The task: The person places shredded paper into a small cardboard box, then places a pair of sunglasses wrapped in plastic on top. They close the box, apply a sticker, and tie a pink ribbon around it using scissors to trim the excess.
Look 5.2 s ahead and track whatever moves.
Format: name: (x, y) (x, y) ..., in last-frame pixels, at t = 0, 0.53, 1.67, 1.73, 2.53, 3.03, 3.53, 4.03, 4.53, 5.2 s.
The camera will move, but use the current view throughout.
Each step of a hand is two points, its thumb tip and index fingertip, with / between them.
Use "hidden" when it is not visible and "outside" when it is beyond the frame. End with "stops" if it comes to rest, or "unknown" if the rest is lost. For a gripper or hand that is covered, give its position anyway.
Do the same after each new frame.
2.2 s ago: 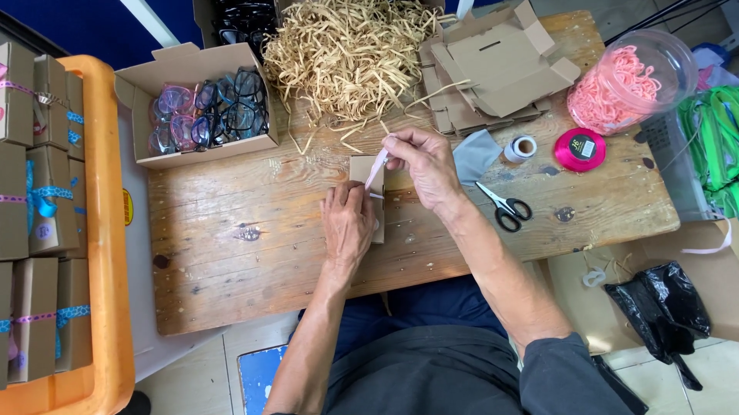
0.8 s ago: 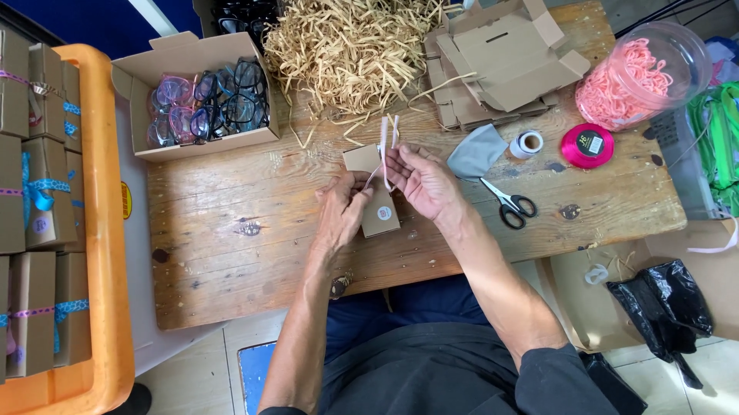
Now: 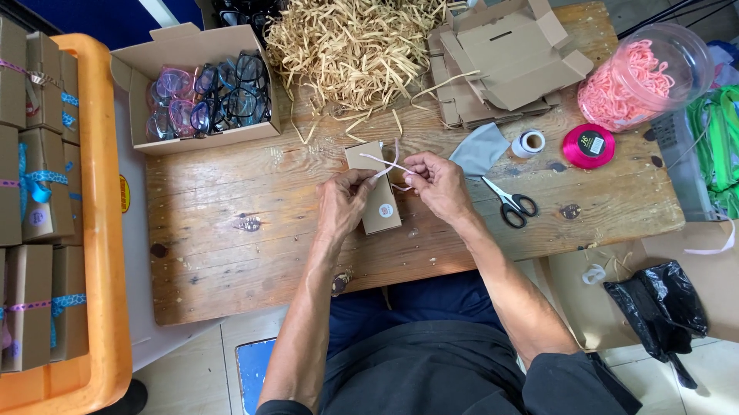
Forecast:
pale pink ribbon piece: (387, 168) hidden (347, 176) (349, 178) (364, 183) (365, 181) (367, 189) (366, 193) (374, 189) (358, 186)
left hand: (376, 181)/(377, 175) (365, 196)/(368, 197) (375, 177)/(378, 171) (380, 178)/(382, 171) (371, 179)/(372, 179) (366, 178)/(364, 178) (363, 185)/(359, 184) (360, 184)/(359, 182) (361, 184)/(360, 181) (305, 180)/(301, 163)
right hand: (408, 180)/(405, 159) (342, 172)/(343, 173) (382, 182)/(379, 180) (383, 180)/(381, 172) (392, 179)/(400, 177) (393, 173)/(390, 171) (403, 204)/(407, 206) (384, 189)/(378, 196) (389, 177)/(386, 176) (385, 195)/(385, 200)

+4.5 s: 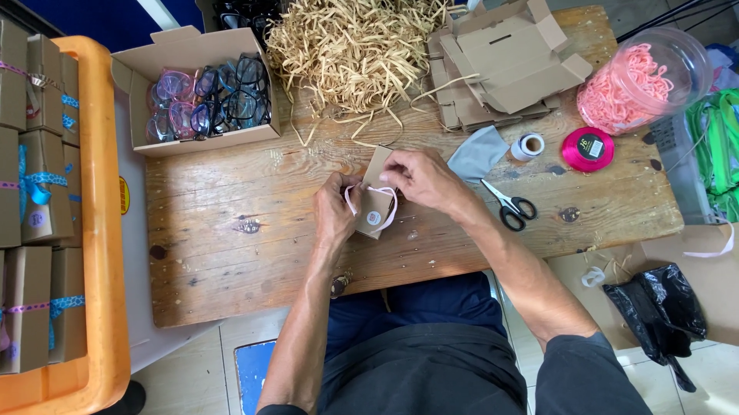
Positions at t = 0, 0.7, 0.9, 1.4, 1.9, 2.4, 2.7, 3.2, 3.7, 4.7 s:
pale pink ribbon piece: (373, 190) (357, 187) (365, 188) (366, 190) (373, 188) (386, 195) (380, 202) (376, 206) (375, 191) (370, 187)
left hand: (360, 185)/(359, 182) (303, 180)/(300, 163) (352, 189)/(356, 184) (348, 195)/(350, 193) (370, 182)/(369, 184) (369, 193)/(373, 190) (371, 196)/(375, 188) (375, 195)/(363, 175) stops
right hand: (388, 178)/(385, 177) (384, 196)/(384, 201) (381, 196)/(380, 200) (385, 194)/(384, 197) (386, 196)/(392, 203) (395, 209)/(390, 199) (382, 212)/(376, 195) (372, 199)/(369, 199) (373, 183)/(372, 184) (388, 184)/(382, 183)

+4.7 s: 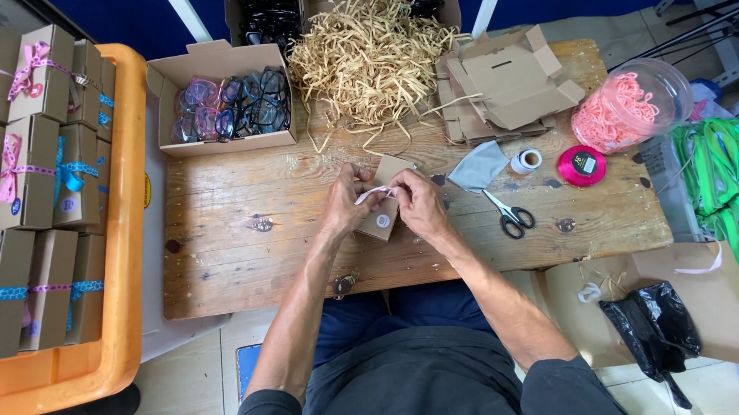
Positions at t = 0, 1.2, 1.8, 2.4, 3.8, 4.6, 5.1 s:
left hand: (381, 196)/(369, 178) (380, 199)/(369, 186) (377, 199)/(366, 181) (379, 196)/(366, 181) (375, 201)/(368, 194) stops
right hand: (396, 190)/(391, 188) (391, 209)/(386, 207) (380, 198)/(378, 192) (384, 197)/(379, 193) (390, 204)/(392, 211) (387, 200)/(392, 206) (386, 197)/(390, 203)

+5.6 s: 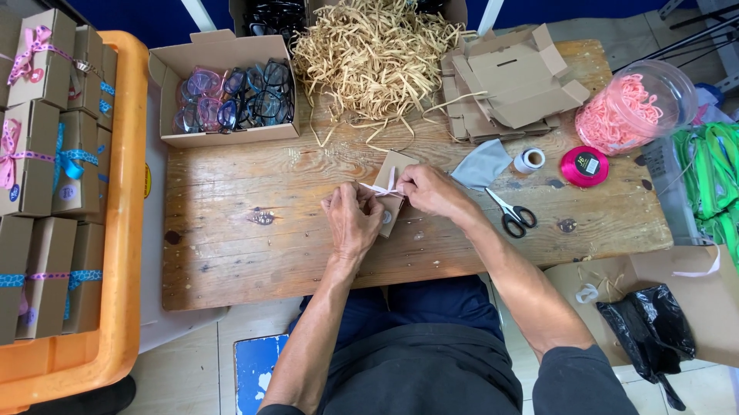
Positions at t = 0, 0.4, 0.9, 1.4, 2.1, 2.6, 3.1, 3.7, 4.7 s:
left hand: (370, 202)/(364, 195) (384, 208)/(370, 197) (378, 203)/(366, 195) (377, 205)/(370, 198) (377, 206)/(368, 200) (372, 205)/(358, 200) (368, 205)/(354, 206) (397, 228)/(360, 174) (368, 209)/(359, 171)
right hand: (401, 194)/(401, 198) (398, 203)/(400, 197) (400, 196)/(404, 197) (400, 196)/(404, 189) (399, 196)/(408, 185) (405, 200)/(405, 193) (404, 203)/(400, 202) (402, 202)/(402, 172) (394, 211)/(404, 185)

